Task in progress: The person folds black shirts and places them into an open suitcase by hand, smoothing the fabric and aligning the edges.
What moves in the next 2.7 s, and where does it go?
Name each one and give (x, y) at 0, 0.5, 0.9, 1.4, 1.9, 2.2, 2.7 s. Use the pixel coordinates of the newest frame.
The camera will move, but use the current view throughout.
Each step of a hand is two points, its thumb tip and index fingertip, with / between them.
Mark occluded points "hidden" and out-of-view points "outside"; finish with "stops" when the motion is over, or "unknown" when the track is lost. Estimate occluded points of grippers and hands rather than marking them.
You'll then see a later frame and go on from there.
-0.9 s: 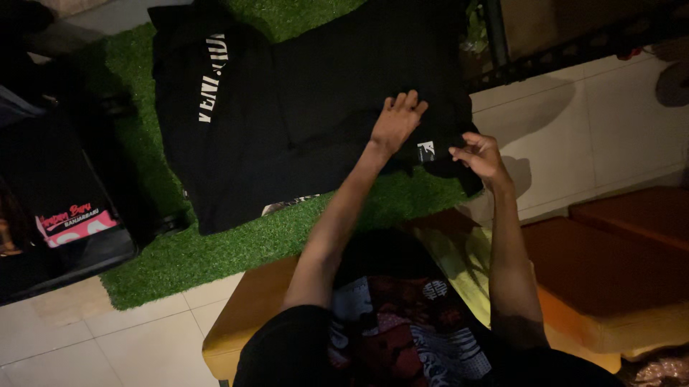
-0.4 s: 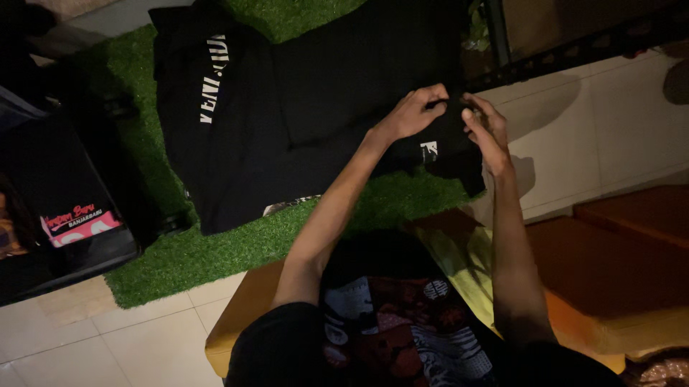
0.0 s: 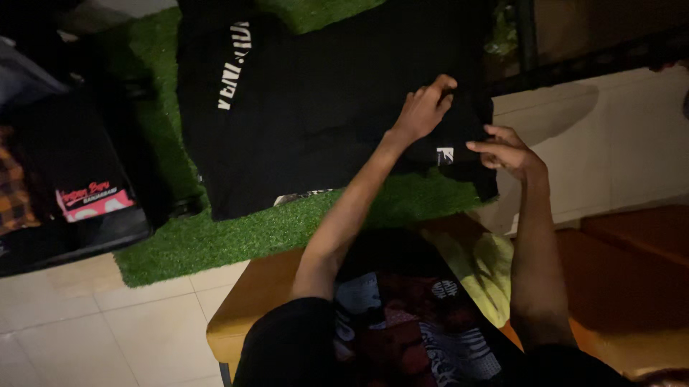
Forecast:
black shirt with white lettering: (334, 108) (339, 99) (317, 91) (321, 94) (335, 102) (340, 109) (334, 109)
left hand: (449, 98)/(450, 83) (273, 188)/(266, 181) (214, 207)/(204, 204) (209, 211)/(213, 212) (218, 217)/(222, 217) (225, 220)/(227, 218) (222, 225)/(223, 226)
right hand: (471, 144)/(480, 132) (467, 148)/(491, 134) (467, 136)/(473, 133) (474, 139)/(475, 137) (477, 150)/(481, 146) (474, 155)/(481, 151) (470, 156)/(477, 155)

